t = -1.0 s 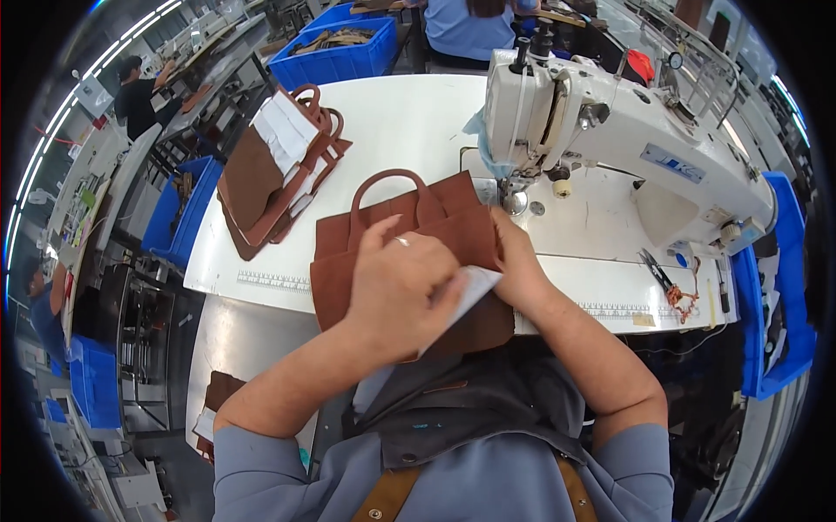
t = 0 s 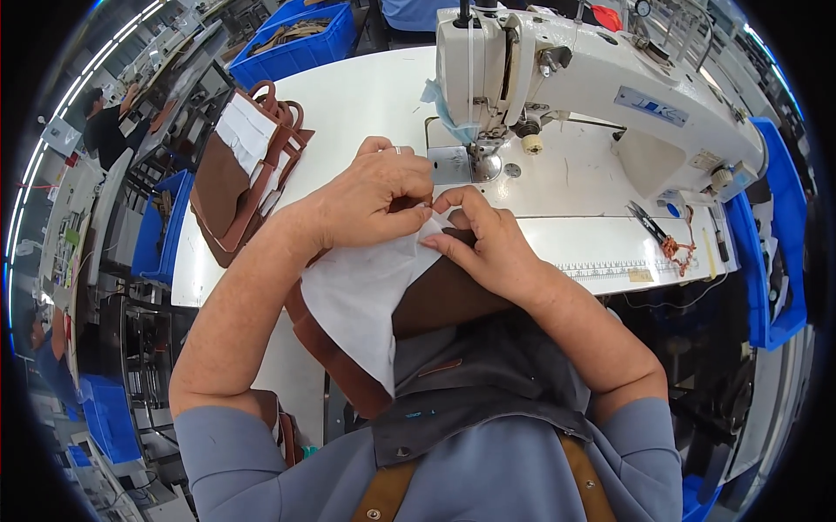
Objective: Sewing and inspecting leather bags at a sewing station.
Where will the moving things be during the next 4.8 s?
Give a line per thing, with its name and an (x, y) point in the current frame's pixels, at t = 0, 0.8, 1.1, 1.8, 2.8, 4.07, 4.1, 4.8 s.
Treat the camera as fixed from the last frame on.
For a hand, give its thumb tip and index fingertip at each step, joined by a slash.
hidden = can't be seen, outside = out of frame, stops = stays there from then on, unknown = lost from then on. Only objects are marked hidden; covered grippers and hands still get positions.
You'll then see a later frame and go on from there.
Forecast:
brown leather bag panel with handle and white lining: (389, 290) (399, 316) (400, 320) (402, 320) (377, 321) (385, 253) stops
left hand: (418, 222)/(406, 213) (381, 294)/(367, 293) (376, 298)/(359, 298) (368, 305)/(356, 301) (359, 301)/(353, 287) (456, 199)/(462, 180) (448, 212)/(455, 192) (426, 229)/(441, 208)
right hand: (429, 244)/(438, 206) (437, 284)/(442, 278) (436, 294)/(450, 291) (433, 299)/(444, 273) (414, 305)/(426, 291) (469, 267)/(461, 240) (469, 267)/(460, 240) (472, 274)/(462, 242)

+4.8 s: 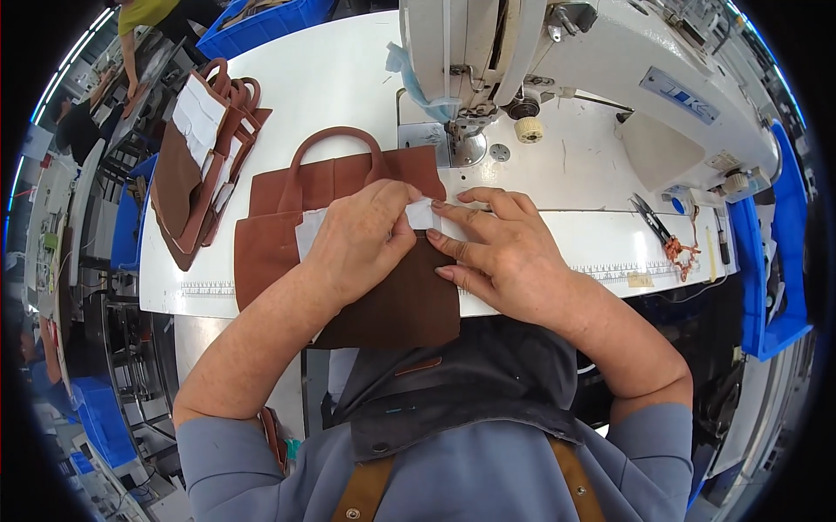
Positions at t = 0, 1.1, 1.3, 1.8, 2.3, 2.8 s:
brown leather bag panel with handle and white lining: (353, 248) (374, 217) (376, 206) (376, 195) (376, 195) (383, 196)
left hand: (397, 223)/(414, 198) (432, 191)/(443, 162) (436, 177)/(445, 149) (437, 166)/(446, 140) stops
right hand: (449, 276)/(438, 239) (471, 228)/(460, 198) (471, 218)/(460, 186) (470, 212)/(460, 179) (470, 207)/(460, 176) (472, 203)/(463, 174)

